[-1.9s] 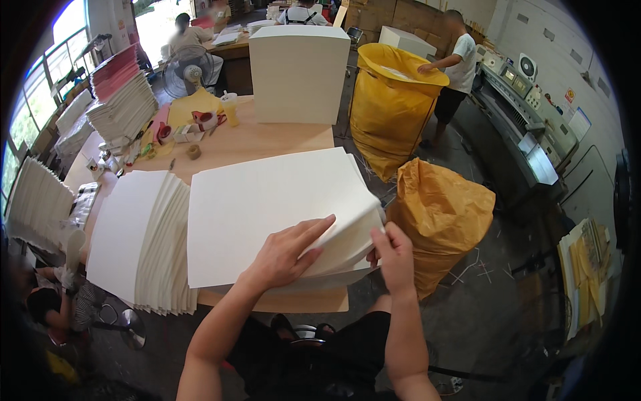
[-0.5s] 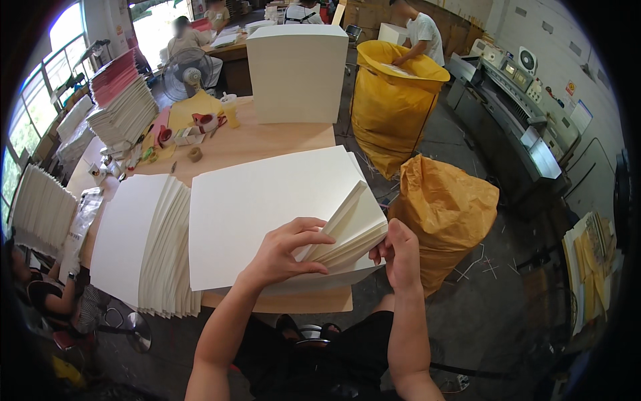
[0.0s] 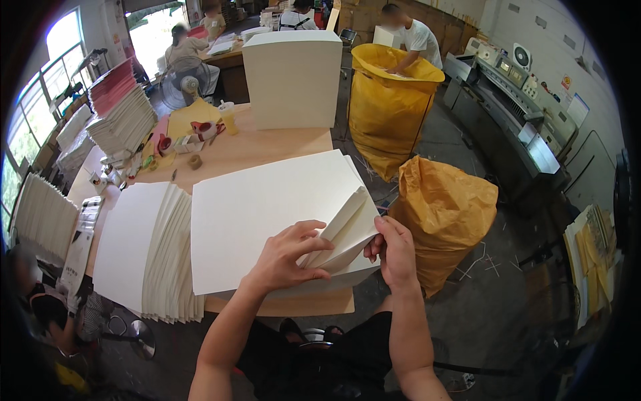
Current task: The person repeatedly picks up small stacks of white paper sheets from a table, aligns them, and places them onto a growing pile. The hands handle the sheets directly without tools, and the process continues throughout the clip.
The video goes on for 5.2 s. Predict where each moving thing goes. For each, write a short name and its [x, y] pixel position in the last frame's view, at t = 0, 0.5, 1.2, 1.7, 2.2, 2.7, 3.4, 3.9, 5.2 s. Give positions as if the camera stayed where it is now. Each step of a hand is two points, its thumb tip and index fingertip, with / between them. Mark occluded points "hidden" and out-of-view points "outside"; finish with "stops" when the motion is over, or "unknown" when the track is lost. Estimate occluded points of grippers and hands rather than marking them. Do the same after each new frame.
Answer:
left hand: [328, 269]/[330, 248] [320, 256]/[329, 241] [323, 261]/[332, 245] [328, 272]/[341, 247] [330, 263]/[335, 232] [321, 248]/[340, 233] [334, 271]/[338, 245] [325, 258]/[337, 240] [332, 268]/[336, 247]
right hand: [378, 216]/[379, 239] [372, 219]/[375, 243] [377, 214]/[378, 237] [336, 286]/[331, 262] [345, 272]/[342, 259] [361, 235]/[374, 251] [372, 222]/[371, 242] [376, 226]/[375, 248] [377, 220]/[379, 242]

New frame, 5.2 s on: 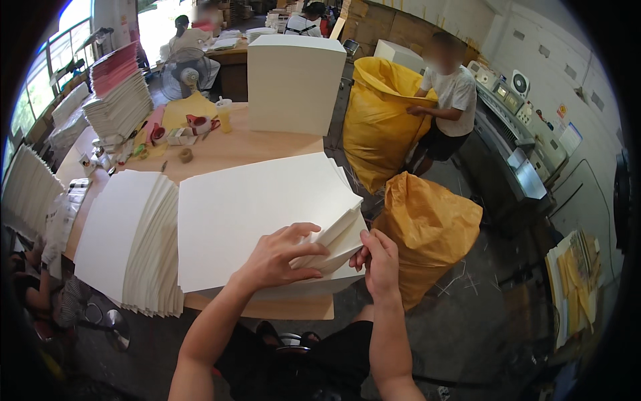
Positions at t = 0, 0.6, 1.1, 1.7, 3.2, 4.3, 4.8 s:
batch of white paper sheets: [265, 218] [267, 217] [270, 220] [277, 234] [109, 228] stops
left hand: [318, 273]/[324, 253] [318, 272]/[325, 252] [314, 281]/[337, 254] [215, 306]/[203, 304] [103, 282]/[110, 275] [185, 271]/[185, 251] [282, 259]/[292, 240]
right hand: [365, 230]/[366, 251] [369, 234]/[368, 254] [314, 291]/[316, 266] [308, 281]/[315, 265] [318, 284]/[332, 256] [366, 267]/[360, 249] [363, 265]/[357, 247]

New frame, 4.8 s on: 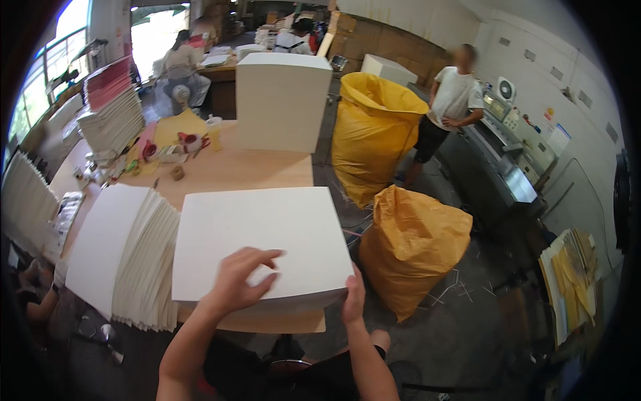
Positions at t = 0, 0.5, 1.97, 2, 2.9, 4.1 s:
left hand: [271, 274]/[281, 255] [291, 272]/[299, 264] [296, 288]/[298, 270] [296, 287]/[299, 268] [296, 291]/[304, 270] [295, 288]/[304, 266]
right hand: [352, 278]/[346, 261] [356, 268]/[371, 282] [350, 245]/[352, 264] [350, 245]/[353, 265] [351, 240]/[353, 261] [301, 303]/[304, 283]

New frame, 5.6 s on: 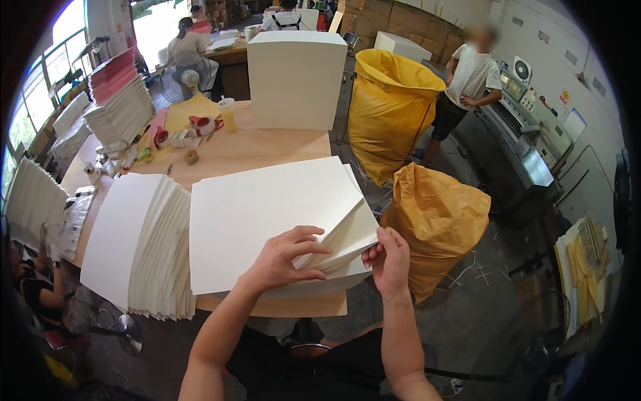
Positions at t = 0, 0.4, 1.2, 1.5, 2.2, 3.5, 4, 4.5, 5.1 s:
left hand: [323, 278]/[329, 252] [322, 279]/[327, 251] [323, 277]/[325, 252] [318, 261]/[328, 248] [319, 268]/[328, 249] [326, 269]/[331, 242] [323, 256]/[341, 231] [333, 276]/[337, 251] [322, 262]/[334, 252]
right hand: [383, 228]/[381, 247] [407, 227]/[383, 249] [376, 227]/[376, 247] [372, 229]/[372, 249] [378, 226]/[377, 246] [343, 279]/[342, 265] [358, 241]/[369, 256] [374, 227]/[376, 245] [371, 227]/[373, 247]

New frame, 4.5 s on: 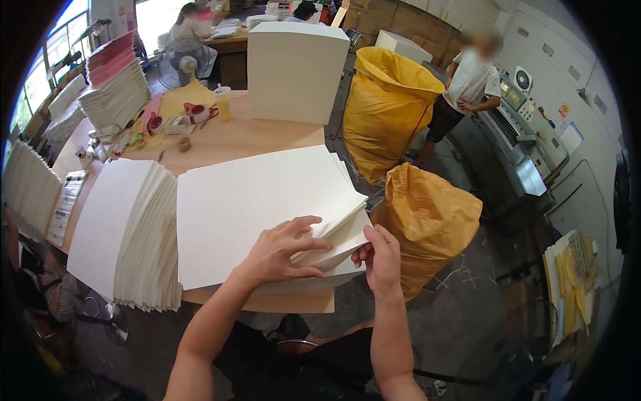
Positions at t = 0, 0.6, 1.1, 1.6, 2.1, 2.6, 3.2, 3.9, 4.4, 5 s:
batch of white paper sheets: [265, 213] [267, 212] [269, 212] [270, 212] [267, 213] [267, 213] [267, 214] [269, 209] [279, 234] [101, 209]
left hand: [324, 274]/[329, 249] [313, 259]/[325, 249] [315, 270]/[323, 248] [319, 268]/[329, 248] [313, 263]/[328, 243] [312, 257]/[324, 247] [315, 269]/[326, 246] [186, 267]/[180, 258] [206, 290]/[231, 283] [92, 295]/[94, 280]
right hand: [368, 225]/[369, 244] [364, 226]/[365, 246] [366, 228]/[366, 249] [363, 228]/[366, 247] [365, 233]/[364, 251] [366, 230]/[366, 250] [331, 271]/[340, 260] [305, 284]/[315, 266] [319, 277]/[320, 263] [316, 277]/[327, 249]

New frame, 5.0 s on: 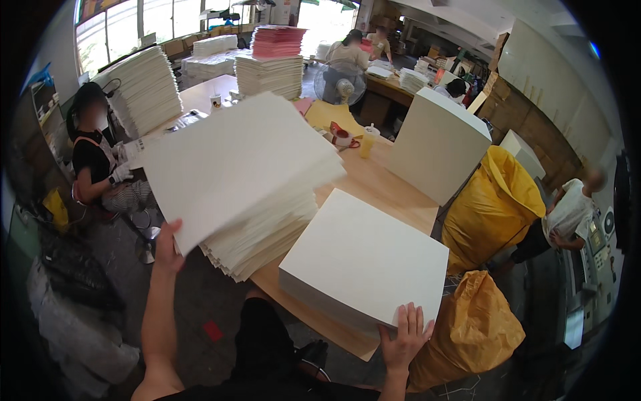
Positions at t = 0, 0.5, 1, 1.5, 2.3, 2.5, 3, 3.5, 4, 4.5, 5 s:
left hand: [177, 219]/[185, 209] [182, 205]/[191, 203] [379, 294]/[392, 289] [395, 308]/[404, 301] [390, 324]/[406, 308] [387, 322]/[403, 307] [390, 317]/[407, 308] [388, 322]/[407, 307] [389, 321]/[417, 305] [394, 311]/[416, 294] [393, 326]/[407, 310]
right hand: [379, 326]/[403, 309] [379, 327]/[404, 311] [428, 333]/[425, 334] [434, 310]/[430, 325] [443, 305]/[437, 322] [444, 308]/[436, 324] [444, 306]/[436, 323] [449, 311]/[439, 327] [382, 332]/[392, 316] [426, 329]/[430, 340] [440, 306]/[433, 321]

